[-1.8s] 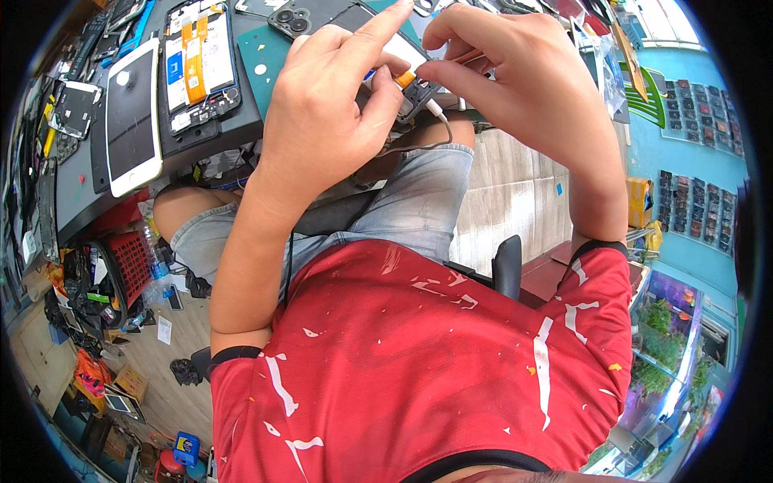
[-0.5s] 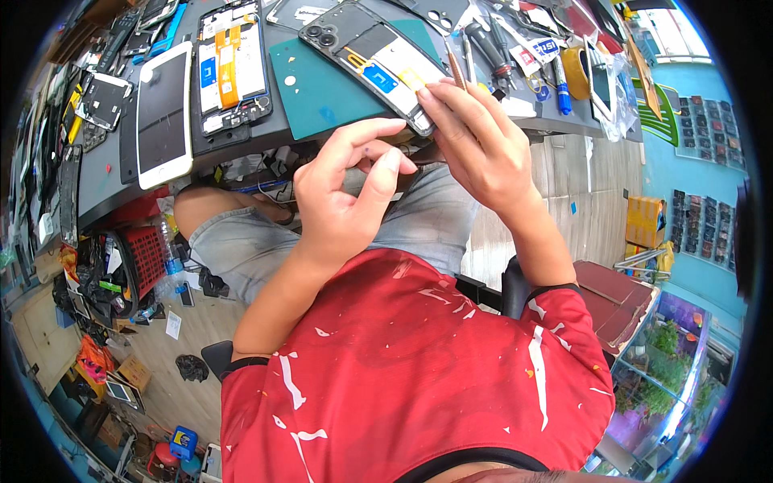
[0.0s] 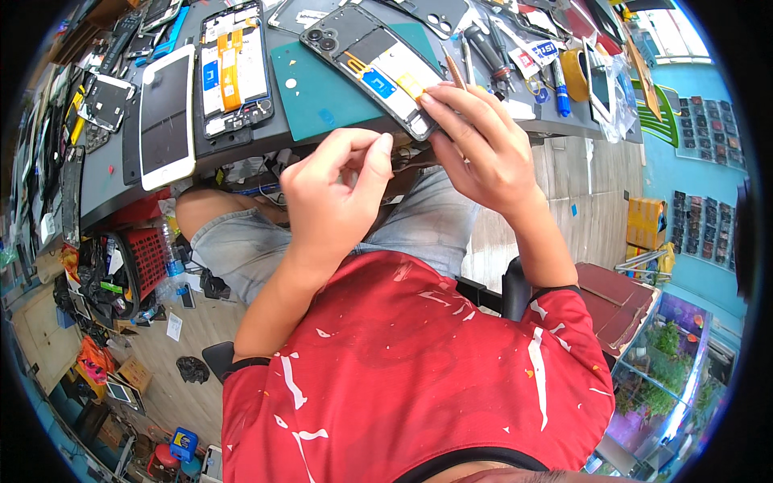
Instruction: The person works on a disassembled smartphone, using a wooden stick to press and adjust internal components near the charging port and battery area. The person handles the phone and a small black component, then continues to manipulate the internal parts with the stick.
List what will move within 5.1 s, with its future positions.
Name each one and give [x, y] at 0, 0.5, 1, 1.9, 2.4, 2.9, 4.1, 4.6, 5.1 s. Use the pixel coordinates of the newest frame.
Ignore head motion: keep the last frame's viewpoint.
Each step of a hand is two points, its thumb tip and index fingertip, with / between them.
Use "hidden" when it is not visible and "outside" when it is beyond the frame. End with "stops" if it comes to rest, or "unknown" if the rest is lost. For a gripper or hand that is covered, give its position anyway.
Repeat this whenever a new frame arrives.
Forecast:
disassembled black smartphone: [374, 68] [387, 57] stops
brown wooden stick tool: [455, 70] [506, 64] [510, 65] [507, 131] [504, 125] [548, 121] [503, 125] [505, 121] [505, 131]
left hand: [382, 145]/[377, 136] [380, 56]/[365, 43] [379, 47]/[371, 27] [447, 125]/[478, 76] [439, 117]/[446, 107] [427, 117]/[425, 105] [437, 125]/[457, 85] [427, 119]/[452, 73] [425, 119]/[433, 45]
right hand: [439, 136]/[427, 98] [466, 137]/[480, 92] [474, 132]/[487, 91] [519, 136]/[518, 103] [518, 129]/[515, 98] [559, 136]/[560, 109] [510, 129]/[510, 101] [514, 126]/[516, 101] [506, 135]/[512, 109]

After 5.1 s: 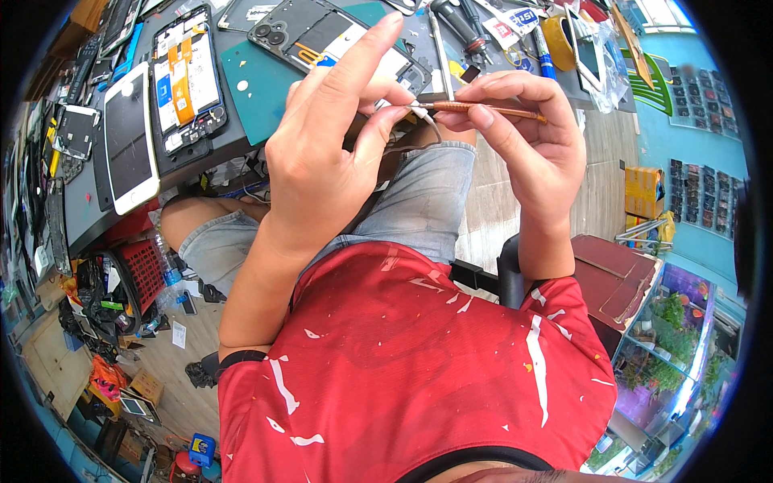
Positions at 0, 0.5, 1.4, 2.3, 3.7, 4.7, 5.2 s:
brown wooden stick tool: [481, 109] [482, 110] [479, 93] [481, 81] hidden [473, 90] [473, 90]
left hand: [391, 104]/[384, 23] [389, 104]/[352, 9] [396, 101]/[372, 1] [363, 125]/[376, 30] [361, 124]/[384, 38] [366, 121]/[384, 34] [365, 124]/[393, 37]
right hand: [482, 114]/[486, 83] [482, 117]/[483, 82] [453, 92]/[454, 68] [445, 86]/[444, 64] unknown

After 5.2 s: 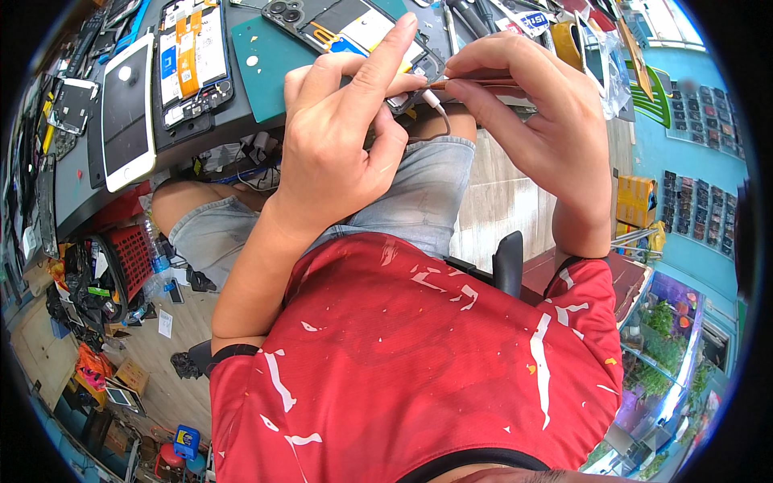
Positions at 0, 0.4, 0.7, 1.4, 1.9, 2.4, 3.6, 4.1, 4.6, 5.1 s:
brown wooden stick tool: [489, 83] [489, 84] [487, 88] [486, 86] [489, 78] [488, 79] [474, 70] [475, 72] [467, 60] [474, 64]
right hand: [460, 85]/[458, 62] [460, 87]/[456, 66] [463, 93]/[451, 71] [461, 90]/[451, 68] [452, 83]/[448, 55] [456, 84]/[453, 57] [446, 81]/[439, 56] [450, 85]/[435, 57] [440, 71]/[449, 53] [452, 83]/[452, 58]

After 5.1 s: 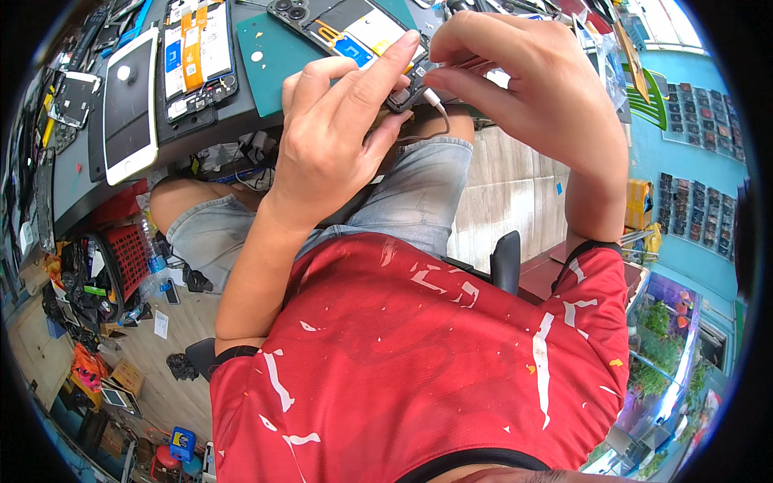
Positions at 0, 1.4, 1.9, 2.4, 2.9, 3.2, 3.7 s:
left hand: [392, 113]/[411, 40] [393, 110]/[401, 32] [394, 109]/[395, 28] unknown

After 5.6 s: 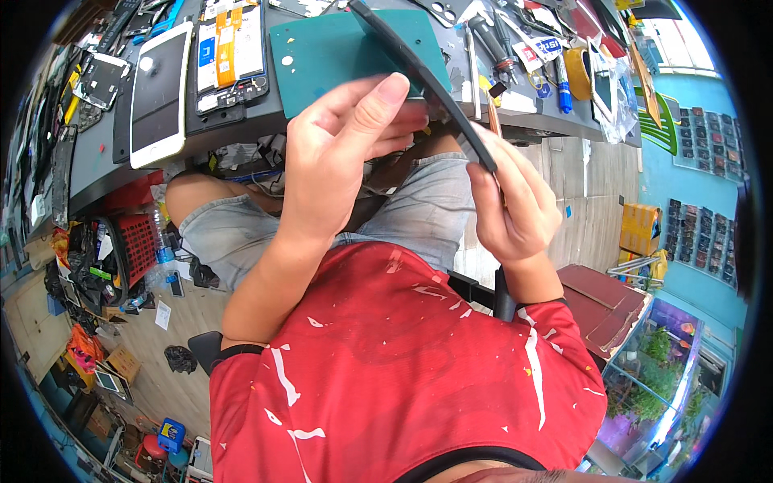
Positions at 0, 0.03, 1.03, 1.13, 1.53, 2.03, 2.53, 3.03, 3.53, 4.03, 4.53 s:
disassembled black smartphone: [425, 80] [426, 84] [422, 101] [429, 98] [436, 92] [435, 97] [428, 109] [436, 101] [412, 74] [375, 64] [387, 70]
brown wooden stick tool: [494, 121] [494, 125] [480, 146] [480, 142] [485, 134] [478, 139] [474, 152] [501, 207] [494, 123] [429, 92] [530, 53]
white charging cable: hidden hidden [438, 215] [443, 216] [453, 215] [448, 216] [442, 224] [455, 222] [446, 200] [435, 174] [422, 145]
left hand: [386, 79]/[396, 78] [387, 82]/[400, 84] [409, 87]/[427, 106] [401, 85]/[422, 106] [372, 77]/[415, 102] [414, 90]/[427, 104] [424, 104]/[424, 103] [423, 97]/[430, 105] [414, 90]/[444, 95] [362, 71]/[371, 105] [317, 39]/[313, 27]
right hand: [466, 160]/[477, 127] [467, 168]/[479, 135] [455, 188]/[465, 162] [458, 186]/[468, 159] [468, 182]/[480, 154] [458, 187]/[470, 158] [453, 195]/[465, 169] [467, 189]/[476, 163] [455, 173]/[462, 141] [405, 146]/[406, 117] [467, 96]/[499, 66]

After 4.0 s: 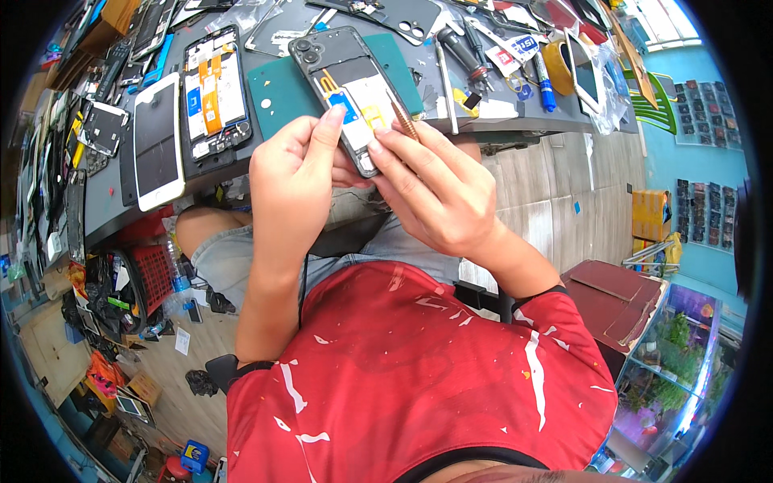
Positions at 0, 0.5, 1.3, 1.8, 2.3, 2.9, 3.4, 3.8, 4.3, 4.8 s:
brown wooden stick tool: [405, 121] [498, 65] [513, 31] [508, 29] [507, 31] [507, 27] [508, 24] [444, 8] [327, 3] [316, 8]
small black component: hidden hidden hidden [369, 1] [372, 0] [395, 14] [421, 31] [395, 53] [304, 69] [300, 65]
white charging cable: [417, 201] [400, 175] stops
left hand: [337, 110]/[352, 140] [285, 91]/[281, 79] [359, 12]/outside [356, 2]/outside [359, 1]/outside outside [409, 34]/[411, 33] [382, 47]/[399, 38] [273, 73]/[293, 53] [292, 74]/[296, 55]
right hand: [389, 176]/[383, 149] [443, 119]/[467, 85] [475, 59]/[487, 46] stops

